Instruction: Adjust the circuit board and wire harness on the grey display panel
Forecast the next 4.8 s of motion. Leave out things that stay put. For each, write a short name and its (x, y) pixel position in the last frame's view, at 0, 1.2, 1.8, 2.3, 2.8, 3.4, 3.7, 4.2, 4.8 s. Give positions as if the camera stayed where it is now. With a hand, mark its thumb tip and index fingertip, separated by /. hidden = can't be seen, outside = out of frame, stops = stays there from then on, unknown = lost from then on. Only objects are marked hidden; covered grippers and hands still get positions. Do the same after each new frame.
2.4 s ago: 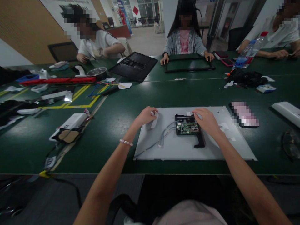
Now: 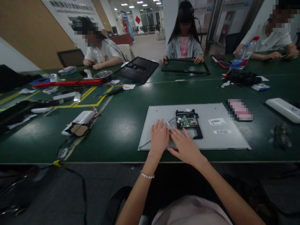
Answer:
grey display panel: (192, 126) (192, 126) (192, 126) (192, 126) (188, 128) (180, 127) (177, 126) (173, 125) (152, 124)
long white tape strip: (169, 127) (171, 125) (168, 117) (166, 116) (157, 105) stops
left hand: (167, 129)/(169, 124) (167, 128)/(167, 122) (167, 129)/(165, 122) (166, 127)/(164, 118) (163, 125)/(158, 113) (202, 144)/(208, 135) (203, 146)/(208, 137) (205, 146)/(209, 137) (203, 144)/(209, 139)
right hand: (169, 149)/(168, 133) (170, 147)/(168, 134) (170, 143)/(167, 133) (179, 137)/(173, 132) (235, 126)/(236, 121) (222, 126)/(222, 121) (218, 122)/(218, 115) (208, 124)/(208, 114) (181, 135)/(177, 124)

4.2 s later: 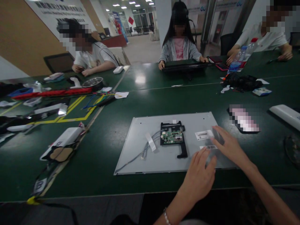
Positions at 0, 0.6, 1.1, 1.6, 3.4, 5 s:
grey display panel: (173, 141) (150, 141) (138, 142) (133, 142) stops
circuit board in black bracket with wire harness: (172, 135) (172, 135) (172, 135) (125, 131) (121, 128) (121, 128)
long white tape strip: (150, 142) (150, 142) (150, 142) (150, 142) hidden (123, 114)
left hand: (213, 171)/(217, 159) (212, 172)/(218, 165) (155, 145)/(153, 134) (135, 137)/(134, 129) unknown
right hand: (213, 140)/(212, 128) (183, 153)/(178, 140) (166, 154)/(164, 139) (161, 151)/(159, 139) (162, 150)/(159, 138) (171, 139)/(170, 129)

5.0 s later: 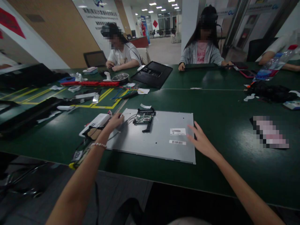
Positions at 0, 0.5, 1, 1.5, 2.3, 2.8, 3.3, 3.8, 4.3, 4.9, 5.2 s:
grey display panel: (154, 132) (158, 135) (173, 138) (180, 139) (198, 144) (200, 144) (204, 147) stops
circuit board in black bracket with wire harness: (144, 117) (144, 117) (144, 117) (144, 117) (144, 117) (144, 117) (191, 130) (199, 139) stops
left hand: (124, 116)/(124, 115) (122, 115)/(124, 115) (135, 121)/(134, 118) (137, 123)/(137, 120) (155, 128)/(155, 122) (172, 135)/(167, 118) (185, 141)/(184, 119) (187, 139)/(185, 120) (148, 106)/(147, 108) (150, 107)/(150, 108) (173, 120)/(174, 120)
right hand: (188, 136)/(187, 126) (212, 129)/(205, 122) (234, 133)/(226, 126) (241, 134)/(232, 126) (257, 140)/(253, 132) (243, 143)/(247, 131) (238, 146)/(240, 135) (240, 150)/(242, 138) (241, 151)/(242, 140) (242, 151)/(243, 141) (227, 142)/(226, 130)

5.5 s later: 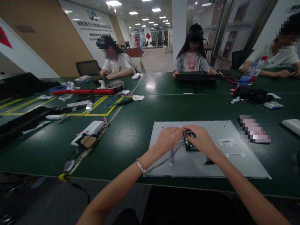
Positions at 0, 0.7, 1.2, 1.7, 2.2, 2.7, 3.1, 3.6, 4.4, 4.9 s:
long white tape strip: hidden (167, 132) (169, 133) (169, 133) (170, 134) (168, 132) (177, 147) (177, 144) (178, 148) (160, 147)
left hand: (181, 133)/(181, 133) (176, 141)/(171, 142) (192, 152)/(192, 138) (191, 150)/(193, 139) (167, 131)/(167, 123) (165, 128)/(168, 127) (173, 142)/(176, 142) (174, 145)/(178, 143) (179, 149)/(179, 146) (187, 148)/(186, 139)
right hand: (187, 134)/(182, 128) (201, 129)/(197, 130) (200, 131)/(197, 131) (201, 131)/(196, 130) (205, 134)/(200, 131) (203, 141)/(197, 135) (187, 161)/(178, 152) (182, 168)/(177, 157) (186, 184)/(181, 165) (246, 148)/(241, 138)

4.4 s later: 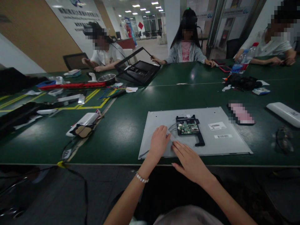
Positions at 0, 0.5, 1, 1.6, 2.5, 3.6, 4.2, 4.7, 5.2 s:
grey display panel: (191, 131) (191, 131) (186, 132) (163, 131) (150, 131) (144, 131) (141, 129) stops
circuit board in black bracket with wire harness: (188, 127) (188, 127) (188, 127) (188, 127) (188, 127) (137, 121) (138, 119) (138, 119) (134, 120)
long white tape strip: (171, 136) (153, 136) (137, 135) (137, 135) (137, 135) hidden hidden hidden (127, 117)
left hand: (169, 135)/(169, 132) (176, 133)/(175, 125) (231, 153)/(229, 138) (216, 152)/(205, 133) (197, 150)/(188, 133) (148, 128)/(144, 122) (148, 114)/(147, 113) (149, 108)/(147, 110) (134, 98)/(137, 103)
right hand: (175, 163)/(171, 148) (228, 129)/(226, 121) (226, 129)/(226, 121) (203, 133)/(199, 127) (185, 131)/(181, 126) (173, 133)/(171, 125) (171, 132)/(170, 124) (171, 131)/(169, 123) unknown

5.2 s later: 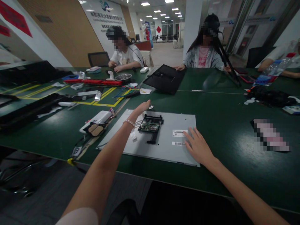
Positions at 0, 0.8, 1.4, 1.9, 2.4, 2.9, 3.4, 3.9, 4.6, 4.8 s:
grey display panel: (154, 134) (154, 134) (154, 134) (154, 140) (176, 146) (198, 152) (210, 152) stops
circuit board in black bracket with wire harness: (150, 124) (150, 124) (150, 124) (150, 124) (150, 124) (150, 124) (198, 137) (203, 139) stops
long white tape strip: (140, 119) (134, 121) (146, 108) (146, 108) (146, 108) (146, 108) (146, 108) (146, 108) (146, 108) (142, 106)
left hand: (149, 100)/(151, 106) (130, 118)/(131, 117) (134, 109)/(132, 107) unknown

